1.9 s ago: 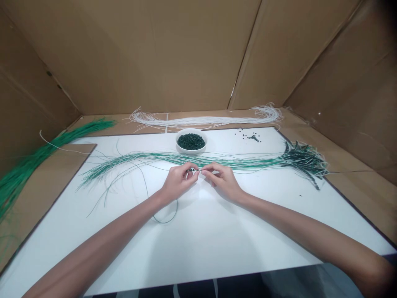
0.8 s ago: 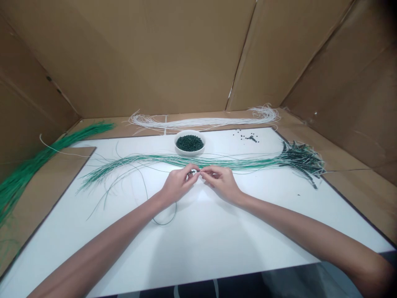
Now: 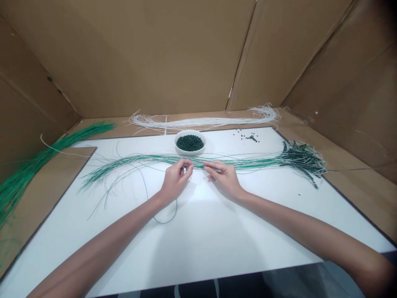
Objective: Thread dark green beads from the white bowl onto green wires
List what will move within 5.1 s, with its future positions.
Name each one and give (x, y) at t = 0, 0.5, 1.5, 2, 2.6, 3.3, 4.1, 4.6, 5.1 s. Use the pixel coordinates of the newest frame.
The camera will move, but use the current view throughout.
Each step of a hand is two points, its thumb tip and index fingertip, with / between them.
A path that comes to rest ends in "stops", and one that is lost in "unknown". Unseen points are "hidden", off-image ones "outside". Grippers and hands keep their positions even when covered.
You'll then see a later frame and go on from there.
left hand: (193, 167)/(193, 168) (193, 168)/(193, 168) (193, 168)/(193, 169) (195, 169)/(195, 170) (196, 172)/(197, 172) (196, 174)/(198, 174) (193, 173)/(197, 172) (186, 162)/(186, 164) (186, 161)/(186, 163)
right hand: (206, 168)/(201, 163) (205, 170)/(204, 165) (205, 170)/(204, 167) (205, 170)/(203, 168) (205, 170)/(202, 171) (203, 171)/(202, 172) (203, 172)/(199, 173) (191, 147)/(189, 146) unknown

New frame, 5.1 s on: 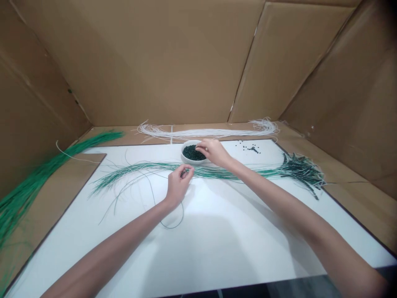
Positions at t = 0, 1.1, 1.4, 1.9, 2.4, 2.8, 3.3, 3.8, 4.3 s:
left hand: (194, 169)/(193, 172) (203, 178)/(202, 178) (203, 178)/(202, 178) (203, 178)/(202, 178) (203, 178)/(201, 178) (203, 178)/(202, 179) (205, 181)/(206, 181) stops

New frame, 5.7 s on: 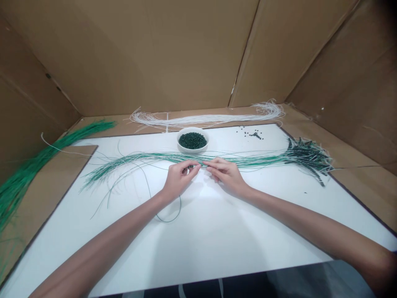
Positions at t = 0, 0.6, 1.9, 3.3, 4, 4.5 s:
right hand: (209, 169)/(201, 162) (208, 170)/(202, 163) (208, 170)/(207, 168) (207, 171)/(207, 171) (209, 167)/(207, 165) (209, 168)/(208, 164)

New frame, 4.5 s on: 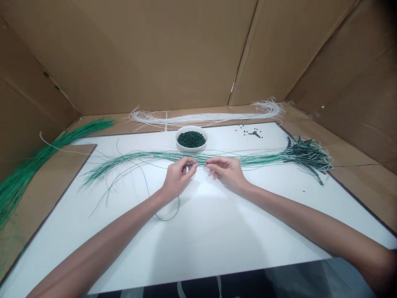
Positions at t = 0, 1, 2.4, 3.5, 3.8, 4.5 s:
single green wire: (156, 216) (156, 216) (157, 216) (156, 217) (156, 217) (153, 203)
left hand: (196, 166)/(196, 166) (199, 169)/(199, 169) (199, 169)/(200, 169) (201, 173)/(202, 169) (198, 169)/(197, 167) (191, 157)/(193, 154)
right hand: (207, 166)/(206, 163) (207, 170)/(204, 167) (207, 169)/(205, 167) (205, 171)/(203, 171) (209, 165)/(207, 167) (215, 153)/(211, 155)

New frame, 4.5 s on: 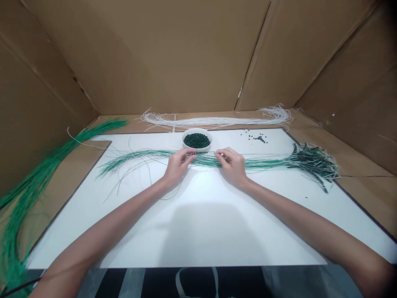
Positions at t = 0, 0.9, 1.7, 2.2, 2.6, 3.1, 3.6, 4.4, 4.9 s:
left hand: (195, 156)/(197, 153) (194, 161)/(196, 160) (193, 161)/(194, 160) (195, 161)/(197, 159) (195, 162)/(202, 158) (197, 166)/(203, 161) (197, 162)/(197, 161) (187, 156)/(193, 150) (188, 156)/(193, 153)
right hand: (218, 154)/(214, 156) (216, 157)/(213, 158) (216, 158)/(211, 160) (216, 159)/(211, 160) (216, 159)/(211, 160) (216, 159)/(211, 159) (212, 161)/(207, 162) (197, 143)/(191, 142) (198, 140)/(195, 143)

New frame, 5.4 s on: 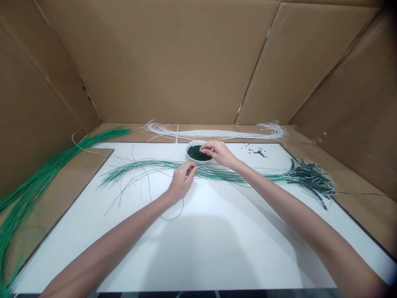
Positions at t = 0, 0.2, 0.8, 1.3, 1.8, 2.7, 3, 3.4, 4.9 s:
dark green bead: (200, 150) (209, 163) (211, 175) (211, 175) (211, 175) (210, 174) (211, 175) (211, 176) hidden
left hand: (196, 168)/(198, 171) (196, 169)/(198, 170) (202, 176)/(204, 177) (202, 177)/(205, 177) (202, 176)/(204, 177) (204, 178)/(205, 178) (203, 178)/(205, 177) (205, 181)/(207, 179) (207, 182)/(209, 179)
right hand: (203, 152)/(200, 154) (211, 163)/(207, 163) (212, 177)/(211, 174) (212, 177)/(212, 174) (212, 177)/(211, 174) (211, 176)/(210, 174) (212, 178)/(210, 174) (212, 179)/(210, 175) (210, 181)/(209, 177)

